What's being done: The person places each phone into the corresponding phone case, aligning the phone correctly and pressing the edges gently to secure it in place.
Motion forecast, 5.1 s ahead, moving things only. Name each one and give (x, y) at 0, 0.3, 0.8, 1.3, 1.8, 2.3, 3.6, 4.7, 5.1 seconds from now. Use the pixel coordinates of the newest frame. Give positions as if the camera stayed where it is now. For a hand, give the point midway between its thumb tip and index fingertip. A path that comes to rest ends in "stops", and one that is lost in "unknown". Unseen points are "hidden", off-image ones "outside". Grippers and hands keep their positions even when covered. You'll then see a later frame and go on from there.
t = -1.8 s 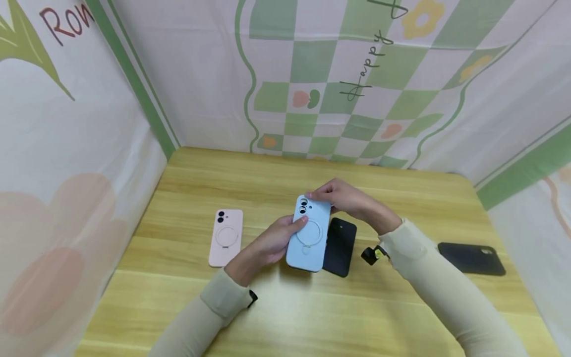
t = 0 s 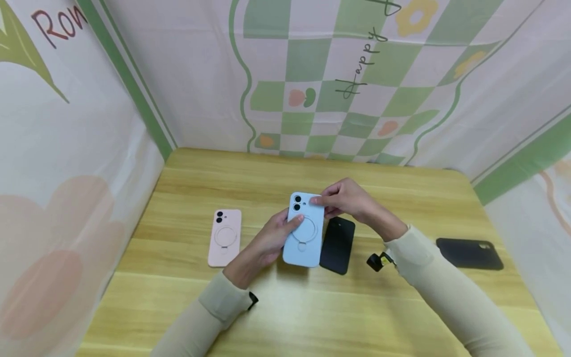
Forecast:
light blue phone case with ring: (304, 229) (304, 230) (304, 231) (305, 231) (301, 229) (293, 211) (296, 224) (299, 219) (299, 218)
left hand: (316, 212) (317, 213) (318, 213) (318, 217) (312, 216) (301, 199) (297, 208) stops
right hand: (324, 204) (325, 204) (326, 205) (328, 205) (324, 202) (317, 214) (324, 228) (335, 212) (336, 209)

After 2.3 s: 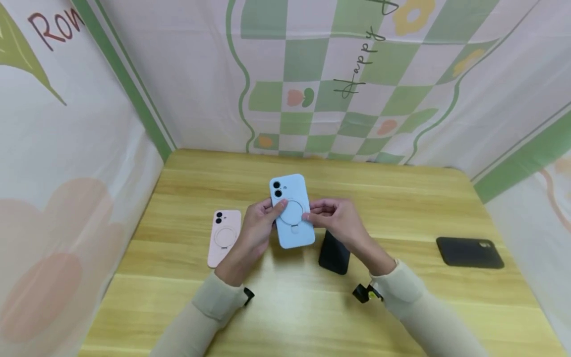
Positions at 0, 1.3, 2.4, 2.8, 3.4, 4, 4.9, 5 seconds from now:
light blue phone case with ring: (292, 211) (296, 224) (298, 219) (298, 218) (296, 222) (296, 219) (291, 212) (291, 212)
left hand: (300, 199) (296, 208) (298, 210) (298, 209) (298, 214) (296, 212) (289, 204) (289, 204)
right hand: (316, 214) (323, 228) (334, 212) (335, 209) (333, 212) (330, 214) (325, 222) (325, 223)

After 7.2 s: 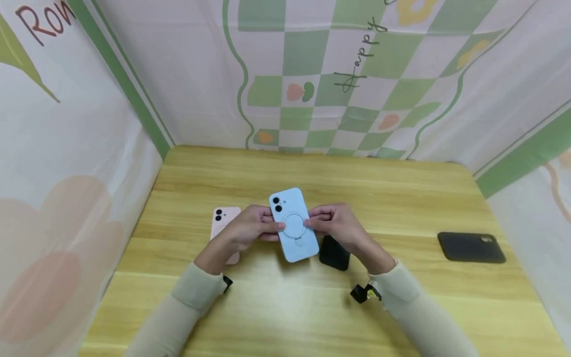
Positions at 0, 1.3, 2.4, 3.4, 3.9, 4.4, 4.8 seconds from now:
light blue phone case with ring: (294, 225) (278, 232) stops
black phone case: (471, 248) (471, 248) (471, 248) (471, 248) (471, 249) (462, 246) (450, 243)
left hand: (297, 223) (284, 228) (278, 225) (311, 214) (332, 225) (345, 233) (354, 238)
right hand: (317, 221) (300, 233) (301, 237) (451, 212) (507, 251) (488, 243) (466, 228)

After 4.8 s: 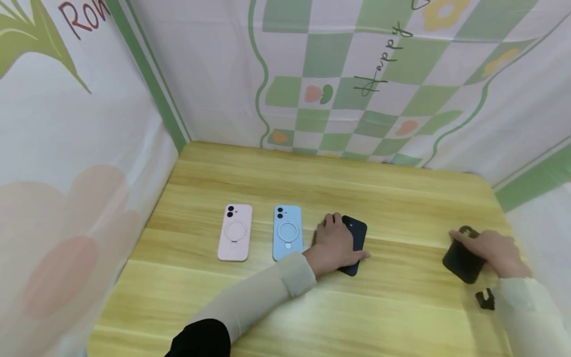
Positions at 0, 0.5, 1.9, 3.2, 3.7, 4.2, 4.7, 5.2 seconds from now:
black phone: (349, 245) (349, 242) (350, 242) (336, 219) (336, 219) (335, 220) (337, 222) hidden
black phone case: (467, 255) (468, 258) hidden (404, 214) (373, 213) (350, 211) (341, 213) (338, 216)
left hand: (365, 243) (359, 247) (363, 236) (348, 209) (347, 209) (341, 197) (342, 196) (342, 202)

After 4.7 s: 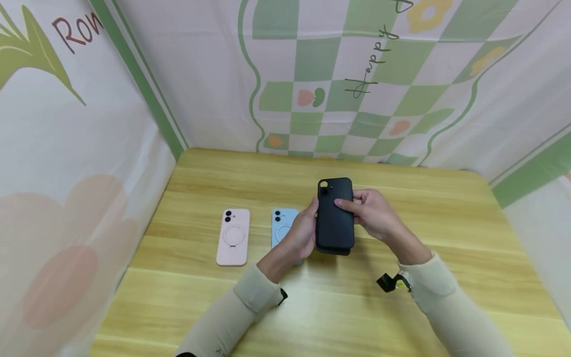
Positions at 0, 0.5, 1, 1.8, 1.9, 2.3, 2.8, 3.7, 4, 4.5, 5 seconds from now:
black phone case: (335, 213) (333, 216) (330, 218) (336, 227) (337, 227) (335, 227) (332, 224) (332, 224) (334, 225) (328, 216) (324, 209)
left hand: (337, 196) (338, 202) (335, 202) (346, 211) (347, 212) (345, 212) (341, 210) (343, 209) (343, 215) (335, 207) (331, 201)
right hand: (346, 201) (344, 205) (359, 185) (345, 193) (345, 193) (346, 194) (351, 194) (354, 194) (355, 196) (350, 199) (347, 212)

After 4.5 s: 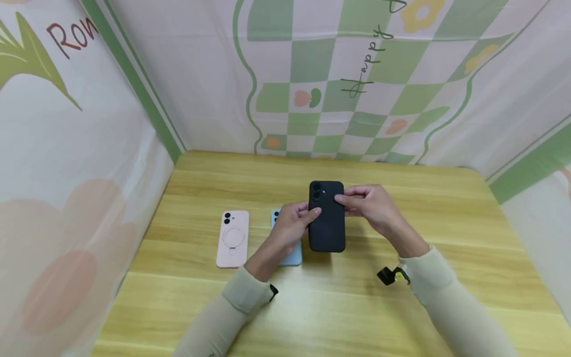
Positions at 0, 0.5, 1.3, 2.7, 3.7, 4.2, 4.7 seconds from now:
black phone case: (327, 216) (323, 209) (324, 225) (314, 201) (325, 219) (321, 211) (316, 204)
left hand: (334, 206) (329, 201) (331, 213) (318, 193) (327, 210) (323, 202) (319, 197)
right hand: (348, 199) (345, 211) (347, 224) (350, 210) (360, 216) (360, 207) (352, 212)

